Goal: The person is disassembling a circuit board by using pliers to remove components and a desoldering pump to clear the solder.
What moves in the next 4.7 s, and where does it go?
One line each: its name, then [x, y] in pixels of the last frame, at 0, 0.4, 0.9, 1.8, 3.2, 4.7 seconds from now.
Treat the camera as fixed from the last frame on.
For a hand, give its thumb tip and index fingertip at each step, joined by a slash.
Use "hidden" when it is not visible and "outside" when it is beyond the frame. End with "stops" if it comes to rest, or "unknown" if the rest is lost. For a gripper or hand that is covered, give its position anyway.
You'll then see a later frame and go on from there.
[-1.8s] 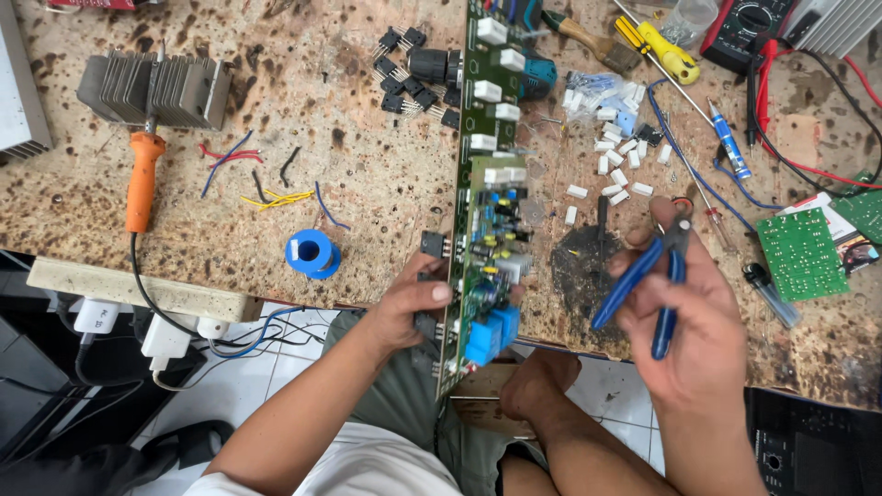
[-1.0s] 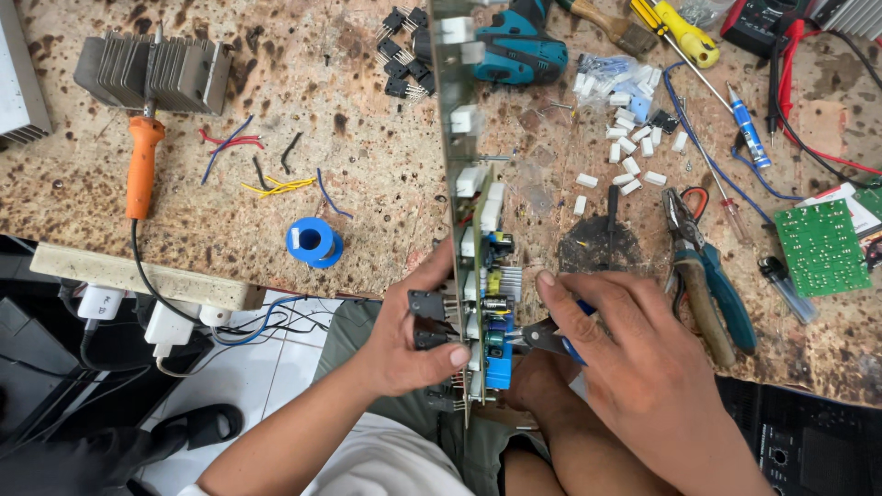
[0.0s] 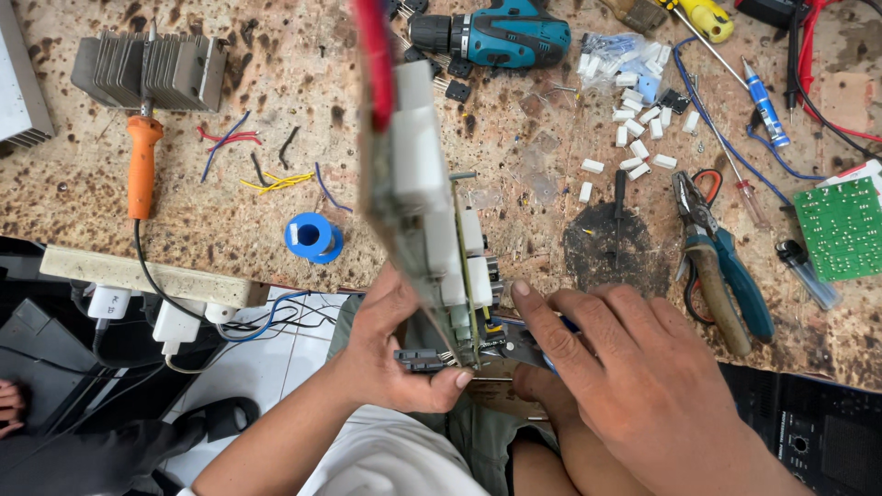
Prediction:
long green circuit board: [434, 220] [468, 215] [455, 218] [449, 224] [473, 235] [455, 236]
blue-handled cutting pliers: [531, 344] [530, 345] [580, 351] [624, 312] [554, 312] [609, 273]
left hand: [463, 376]/[437, 281] [469, 370]/[445, 243] [474, 357]/[435, 236] [452, 344]/[460, 229] [473, 373]/[458, 249] [451, 365]/[456, 282]
right hand: [512, 372]/[523, 289] [512, 368]/[523, 286] [579, 344]/[548, 292] [638, 316]/[579, 298] [515, 364]/[517, 307] [593, 272]/[603, 232]

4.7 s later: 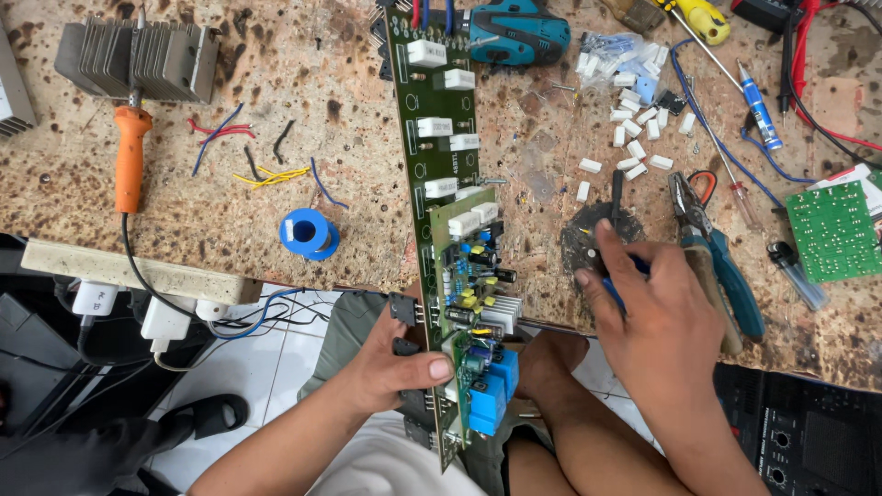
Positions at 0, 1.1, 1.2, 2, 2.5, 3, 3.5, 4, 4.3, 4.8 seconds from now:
long green circuit board: [452, 234] [399, 205] [404, 211] [289, 318] [413, 197] [472, 207] [502, 229] [477, 230] [493, 245] [534, 259]
blue-handled cutting pliers: [606, 273] [624, 257] stops
left hand: [448, 364]/[452, 280] [480, 358]/[480, 277] [480, 365]/[471, 307] [461, 398]/[472, 403] [480, 347]/[492, 295] [512, 337]/[510, 262] [525, 316]/[529, 230] [463, 246]/[466, 234] [490, 244]/[516, 248] [443, 199]/[514, 233]
right hand: [589, 272]/[599, 231] [486, 387]/[491, 302] [486, 391]/[491, 299] [496, 409]/[512, 286] [515, 392]/[495, 287] [519, 389]/[511, 265] [536, 371]/[524, 271] [547, 319]/[571, 273] [497, 355]/[499, 325] [522, 379]/[586, 301]

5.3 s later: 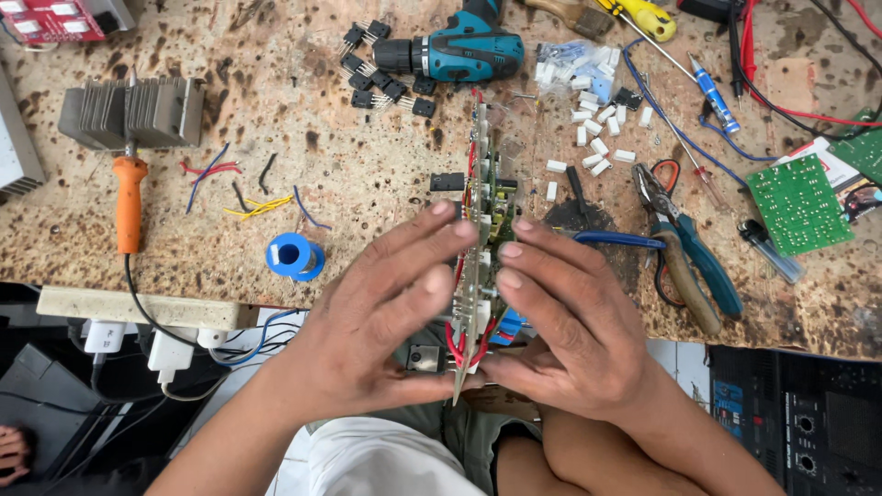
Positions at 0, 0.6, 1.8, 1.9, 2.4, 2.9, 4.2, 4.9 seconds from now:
long green circuit board: [477, 248] [481, 247] [455, 227] [462, 229] [482, 237] [483, 242] [505, 214] [500, 217]
left hand: [462, 392]/[443, 285] [441, 406]/[479, 313] [448, 313]/[493, 302] [454, 313]/[514, 302] [457, 343]/[431, 267] [450, 331]/[463, 284] [426, 283]/[425, 244] [144, 216]/[123, 212]
right hand: [475, 368]/[509, 278] [471, 379]/[520, 301] [489, 386]/[524, 327] [502, 377]/[520, 311] [508, 379]/[521, 354] [505, 390]/[503, 347] [482, 358]/[472, 346] [487, 383]/[491, 385]

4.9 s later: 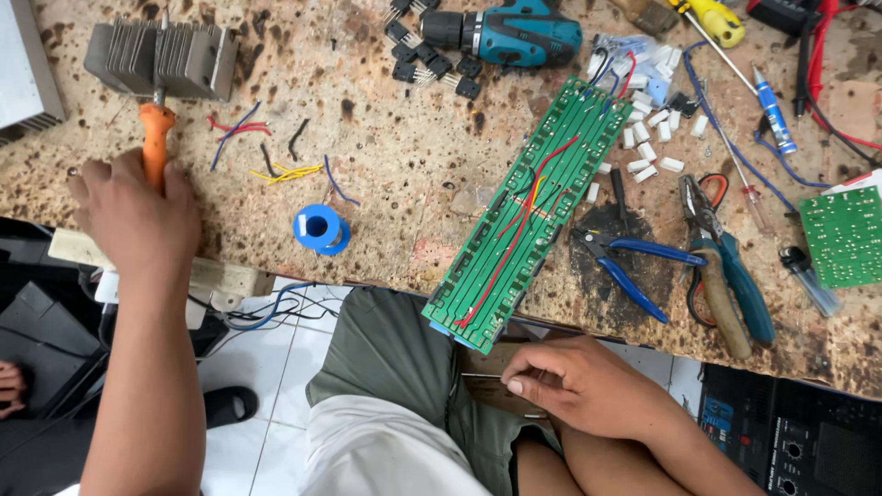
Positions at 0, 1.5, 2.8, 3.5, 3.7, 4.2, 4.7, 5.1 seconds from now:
blue-handled cutting pliers: [626, 260] [626, 260] [626, 260] [625, 268] [624, 268] [667, 237] [649, 148] [631, 133]
orange-handled soldering iron: [156, 135] [697, 278] [102, 146] [163, 154] stops
left hand: [168, 169]/[146, 163] [544, 180]/[546, 141] [115, 176]/[122, 208] [358, 175]/[344, 133] [509, 176]/[506, 140] [567, 151]/[550, 162] stops
right hand: [510, 383]/[512, 385] [675, 306]/[694, 274] [525, 347]/[525, 292] [621, 282]/[641, 237] [621, 279]/[637, 232] [664, 250]/[650, 232] [666, 165]/[630, 119] [650, 153]/[612, 106]

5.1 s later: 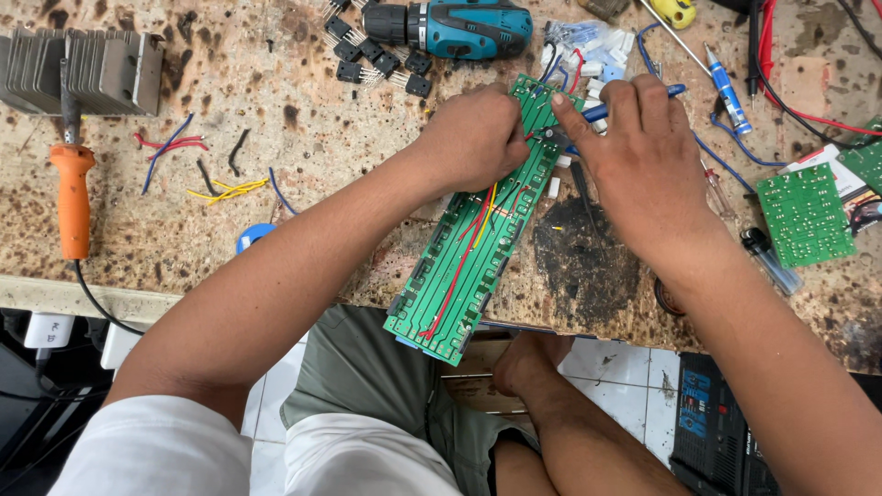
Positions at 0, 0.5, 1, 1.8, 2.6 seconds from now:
blue-handled cutting pliers: [582, 124] [582, 130] [577, 124] [564, 137] [628, 99]
right hand: [602, 142]/[560, 97] [606, 147]/[557, 109] [595, 120]/[550, 98] [582, 136]/[551, 110] [613, 120]/[624, 69]

